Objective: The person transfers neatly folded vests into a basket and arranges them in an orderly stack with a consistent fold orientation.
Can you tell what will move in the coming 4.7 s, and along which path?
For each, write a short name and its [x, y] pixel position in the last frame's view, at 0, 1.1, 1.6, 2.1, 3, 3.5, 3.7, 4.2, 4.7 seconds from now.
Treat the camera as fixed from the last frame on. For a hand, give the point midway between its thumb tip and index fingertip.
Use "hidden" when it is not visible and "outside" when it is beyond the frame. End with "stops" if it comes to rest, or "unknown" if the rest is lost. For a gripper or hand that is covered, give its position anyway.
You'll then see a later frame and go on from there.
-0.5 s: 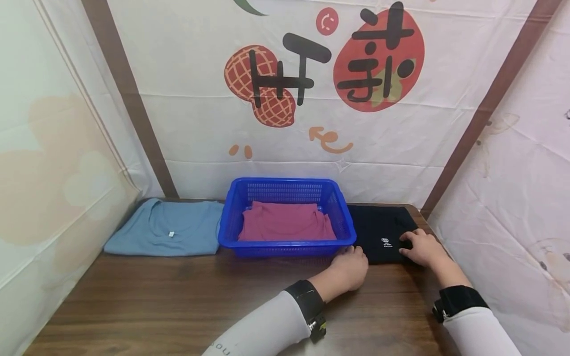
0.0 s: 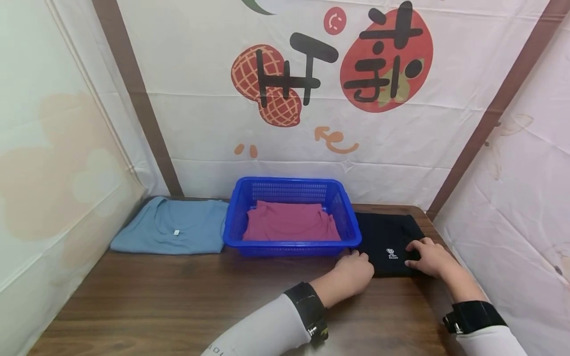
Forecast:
folded black vest with white logo: [387, 243] [389, 259] [390, 269] [392, 281] [388, 290] [386, 293] [384, 295] [378, 297] [368, 298]
left hand: [353, 276] [349, 288] [347, 298] [346, 315] [343, 332] [338, 338] [336, 341] [329, 344] [314, 344]
right hand: [395, 256] [396, 274] [398, 285] [400, 297] [397, 305] [396, 310] [394, 312] [389, 315] [376, 315]

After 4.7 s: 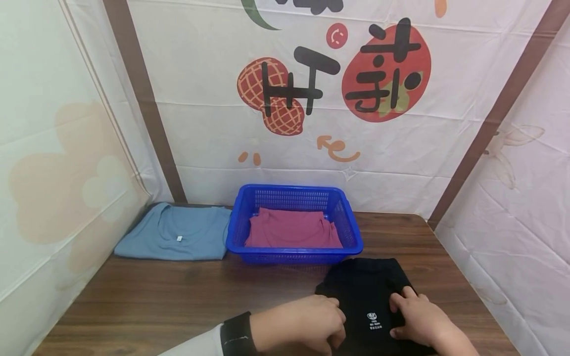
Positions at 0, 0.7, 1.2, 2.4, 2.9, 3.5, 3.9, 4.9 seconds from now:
folded black vest with white logo: [370, 305] [355, 306] [347, 306] [309, 308] [299, 307] [290, 307] stops
left hand: [316, 351] [299, 353] [289, 351] [248, 345] [237, 345] [229, 345] [240, 322] [242, 291]
right hand: [378, 322] [365, 323] [356, 324] [321, 325] [310, 323] [302, 322] [305, 312] [319, 292]

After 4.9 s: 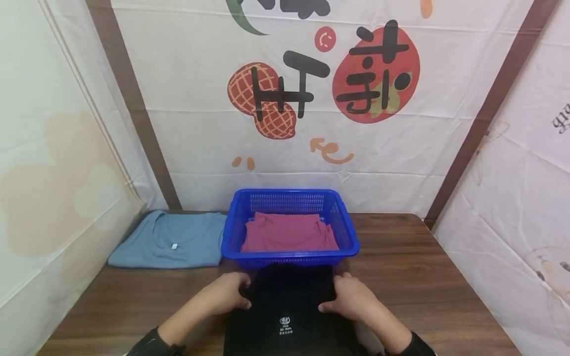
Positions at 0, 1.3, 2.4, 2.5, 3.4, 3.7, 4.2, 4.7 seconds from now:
folded black vest with white logo: [289, 310] [288, 312] [291, 308] [291, 307] [294, 285] [296, 270] [298, 251] [295, 248]
left hand: [238, 297] [237, 300] [234, 289] [232, 287] [235, 258] [238, 240] [243, 225] [240, 226]
right hand: [316, 295] [318, 299] [328, 289] [329, 289] [331, 269] [332, 254] [332, 235] [330, 228]

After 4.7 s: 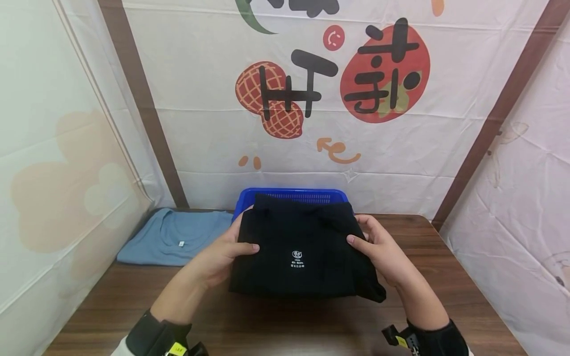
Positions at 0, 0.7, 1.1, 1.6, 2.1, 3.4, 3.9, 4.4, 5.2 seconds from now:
folded black vest with white logo: [301, 248] [299, 246] [297, 239] [297, 227] [297, 221] [297, 217] [297, 219] stops
left hand: [246, 225] [245, 225] [243, 218] [244, 208] [246, 204] [249, 200] [250, 203] stops
right hand: [336, 229] [335, 228] [331, 219] [329, 208] [328, 204] [322, 201] [322, 203] [320, 204] [318, 205]

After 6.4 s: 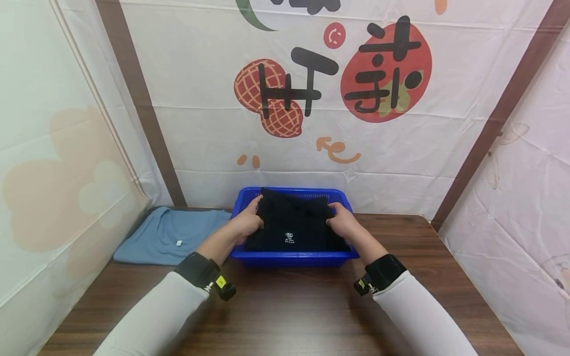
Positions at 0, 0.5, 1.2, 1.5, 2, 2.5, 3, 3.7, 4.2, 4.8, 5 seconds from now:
left hand: [250, 209] [250, 212] [249, 215] [249, 215] [249, 215] [250, 214] [251, 215] [254, 211] [255, 211] [260, 220] [260, 220]
right hand: [316, 211] [317, 214] [317, 217] [317, 218] [316, 220] [315, 222] [316, 223] [315, 221] stops

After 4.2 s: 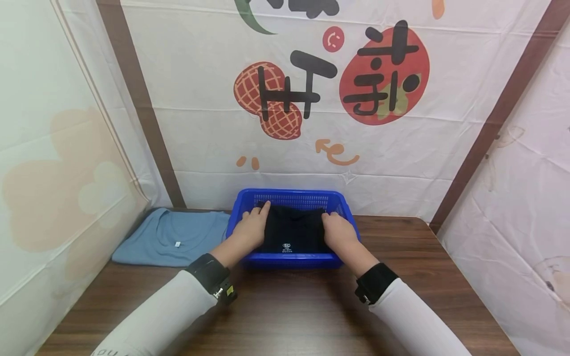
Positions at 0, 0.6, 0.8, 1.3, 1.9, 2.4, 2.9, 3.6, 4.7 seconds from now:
left hand: [254, 213] [259, 221] [259, 221] [247, 228] [231, 236] [210, 240] [178, 241] [160, 250] [164, 246]
right hand: [314, 220] [315, 219] [315, 219] [308, 230] [286, 242] [269, 254] [240, 270] [204, 287] [188, 276]

